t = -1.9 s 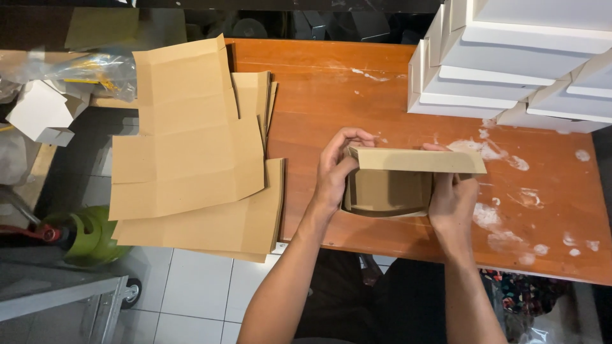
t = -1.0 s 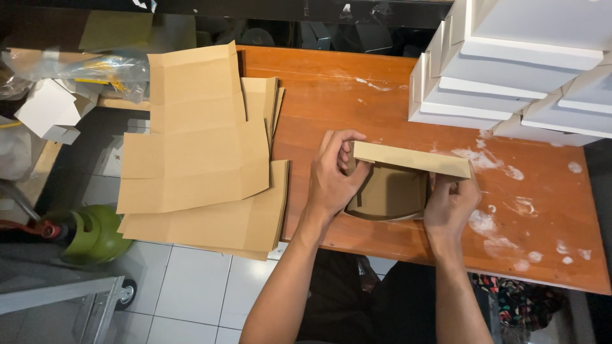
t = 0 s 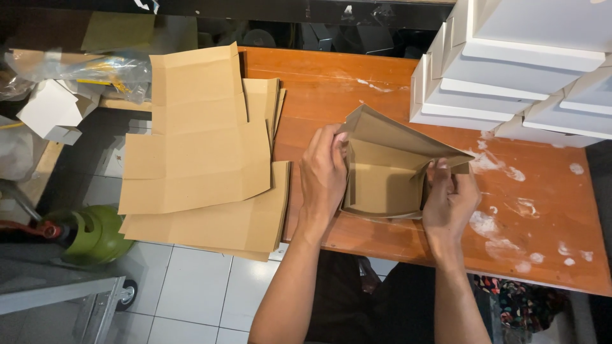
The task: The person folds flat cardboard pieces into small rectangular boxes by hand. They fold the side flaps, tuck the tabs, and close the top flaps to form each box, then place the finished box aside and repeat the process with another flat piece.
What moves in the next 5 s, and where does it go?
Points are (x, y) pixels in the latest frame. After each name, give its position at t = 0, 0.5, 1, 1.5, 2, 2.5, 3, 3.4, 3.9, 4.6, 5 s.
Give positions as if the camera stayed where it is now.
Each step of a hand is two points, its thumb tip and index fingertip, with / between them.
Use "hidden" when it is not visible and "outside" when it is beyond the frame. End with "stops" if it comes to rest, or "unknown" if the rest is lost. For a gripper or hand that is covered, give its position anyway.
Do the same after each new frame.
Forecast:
brown cardboard box: (394, 168) (391, 180) (389, 184) (395, 193) (396, 192) (398, 181) (397, 171) (402, 165) (402, 169) (420, 178) (420, 186)
left hand: (338, 138)/(347, 132) (338, 156)/(355, 141) (329, 168)/(351, 150) (331, 212)/(353, 161) (352, 225)/(358, 158) (360, 190)/(348, 153) (408, 216)/(353, 132) (407, 223)/(366, 132) (408, 226)/(375, 141) (364, 199)/(356, 158) (359, 153)/(373, 136)
right hand: (447, 166)/(431, 171) (448, 169)/(438, 159) (444, 185)/(436, 165) (452, 207)/(436, 174) (446, 206)/(438, 180) (439, 219)/(440, 185) (417, 218)/(429, 191) (429, 198)/(438, 183) (421, 210)/(436, 186) (449, 198)/(459, 175) (491, 175)/(474, 165)

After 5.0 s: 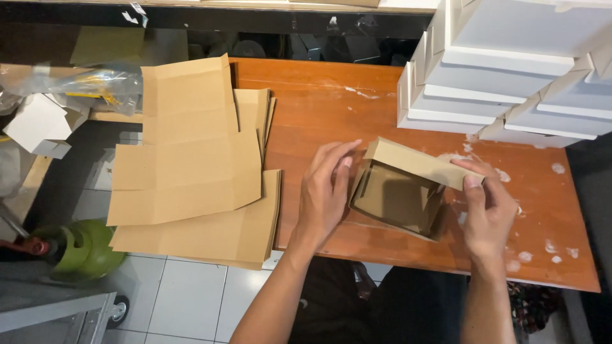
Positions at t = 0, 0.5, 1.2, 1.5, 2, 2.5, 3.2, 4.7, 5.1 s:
brown cardboard box: (406, 188) (392, 171) (417, 183) (420, 201) (414, 199) (404, 191) (403, 165) (400, 187) (398, 184)
left hand: (345, 158)/(358, 141) (342, 137)/(348, 111) (389, 109)/(396, 104) (371, 113)/(374, 121) (374, 113)/(376, 117) (365, 124)/(374, 112) (362, 129)/(377, 106) (369, 211)/(350, 166) (374, 201)/(355, 154)
right hand: (472, 175)/(456, 166) (441, 127)/(424, 130) (477, 115)/(440, 150) (471, 115)/(447, 157) (470, 115)/(447, 156) (467, 120)/(446, 156) (464, 122)/(449, 106) (462, 191)/(457, 167) (436, 210)/(452, 184)

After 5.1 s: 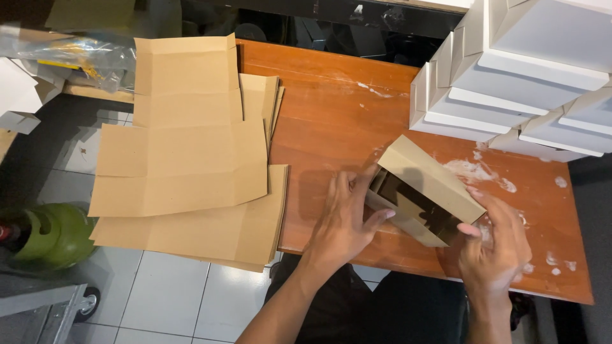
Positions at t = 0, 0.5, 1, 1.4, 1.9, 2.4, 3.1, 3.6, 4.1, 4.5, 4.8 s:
brown cardboard box: (423, 191) (420, 193) (427, 196) (430, 196) (422, 183) (427, 173) (443, 171) (433, 172) (435, 173) (431, 172) (430, 172)
left hand: (398, 208)/(376, 156) (387, 213)/(390, 152) (396, 209)/(375, 154) (435, 271)/(385, 173) (434, 237)/(370, 160) (431, 235)/(408, 152) (444, 229)/(401, 140) (430, 228)/(396, 140) (434, 225)/(391, 135) (434, 223)/(386, 138) (433, 225)/(392, 142)
right hand: (461, 222)/(479, 196) (439, 243)/(460, 215) (447, 248)/(468, 219) (444, 240)/(465, 213) (428, 241)/(445, 209) (429, 227)/(445, 199) (494, 202)/(490, 186) (430, 219)/(449, 194) (455, 218)/(467, 192) (435, 217)/(449, 194) (426, 218)/(440, 195)

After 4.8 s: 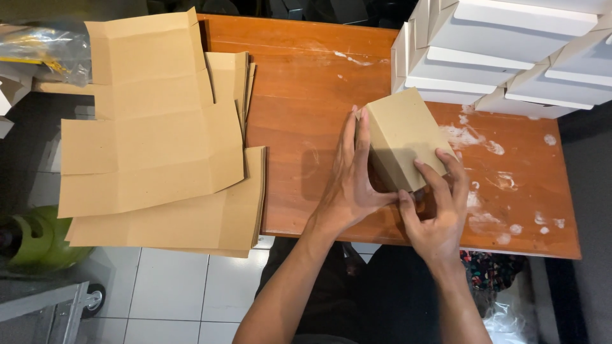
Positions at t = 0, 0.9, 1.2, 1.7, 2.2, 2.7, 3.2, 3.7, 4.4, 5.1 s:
brown cardboard box: (407, 141) (421, 143) (416, 144) (414, 146) (412, 143) (414, 141) stops
left hand: (413, 196)/(365, 112) (379, 185)/(381, 149) (374, 184)/(379, 155) (376, 180)/(370, 147) (378, 171)/(373, 148) (379, 172)/(369, 159) (376, 167)/(370, 138) (372, 168)/(370, 130) (374, 165)/(391, 140) (372, 160)/(369, 160)
right hand: (406, 189)/(419, 165) (418, 173)/(437, 150) (433, 172)/(441, 150) (426, 179)/(429, 152) (419, 175)/(430, 151) (417, 177)/(429, 152) (416, 178)/(428, 152) (417, 181)/(430, 154) (425, 175)/(435, 151) (420, 170)/(433, 147)

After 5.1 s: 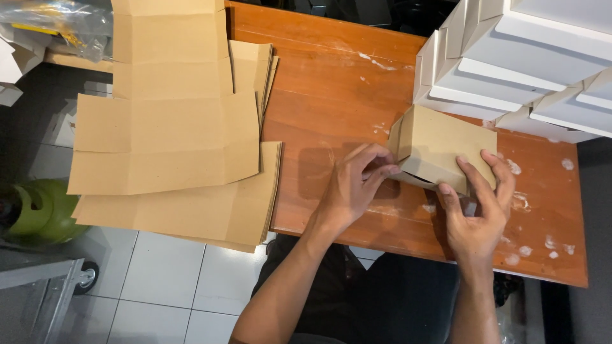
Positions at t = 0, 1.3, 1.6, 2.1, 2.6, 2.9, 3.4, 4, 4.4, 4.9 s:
brown cardboard box: (444, 151) (456, 147) (448, 148) (452, 154) (458, 157) (461, 176) (454, 165) (457, 165) (452, 167) (431, 160)
left hand: (396, 168)/(393, 168) (414, 161)/(425, 153) (394, 152)/(408, 135) (467, 217)/(452, 137) (441, 211)/(431, 134) (437, 212)/(439, 142) (430, 192)/(439, 141) (421, 192)/(394, 127) (411, 163)/(404, 116) (394, 152)/(382, 108)
right hand: (444, 184)/(461, 161) (478, 182)/(483, 154) (453, 194)/(478, 166) (462, 198)/(463, 186) (481, 204)/(508, 155) (449, 237)/(494, 159) (426, 206)/(480, 151) (452, 190)/(518, 176) (474, 180)/(514, 141) (486, 189)/(511, 146)

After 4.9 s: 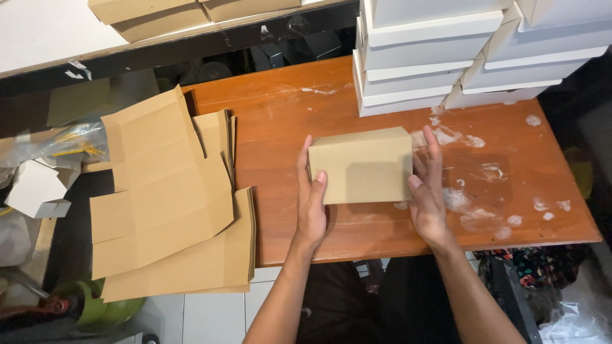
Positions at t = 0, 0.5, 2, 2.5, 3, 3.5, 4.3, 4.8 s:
brown cardboard box: (361, 166) (363, 157) (373, 168) (397, 172) (398, 167) (387, 158) (359, 155) (373, 152)
left hand: (320, 172)/(305, 137) (318, 172)/(307, 146) (343, 195)/(345, 153) (376, 218)/(364, 175) (357, 200)/(362, 170) (348, 179)/(351, 161) (375, 186)/(387, 165) (378, 186)/(390, 158)
right hand: (417, 177)/(434, 130) (405, 183)/(428, 143) (373, 187)/(366, 168) (376, 204)/(373, 172) (455, 172)/(459, 139) (432, 185)/(443, 159) (389, 192)/(400, 157) (397, 198)/(408, 165)

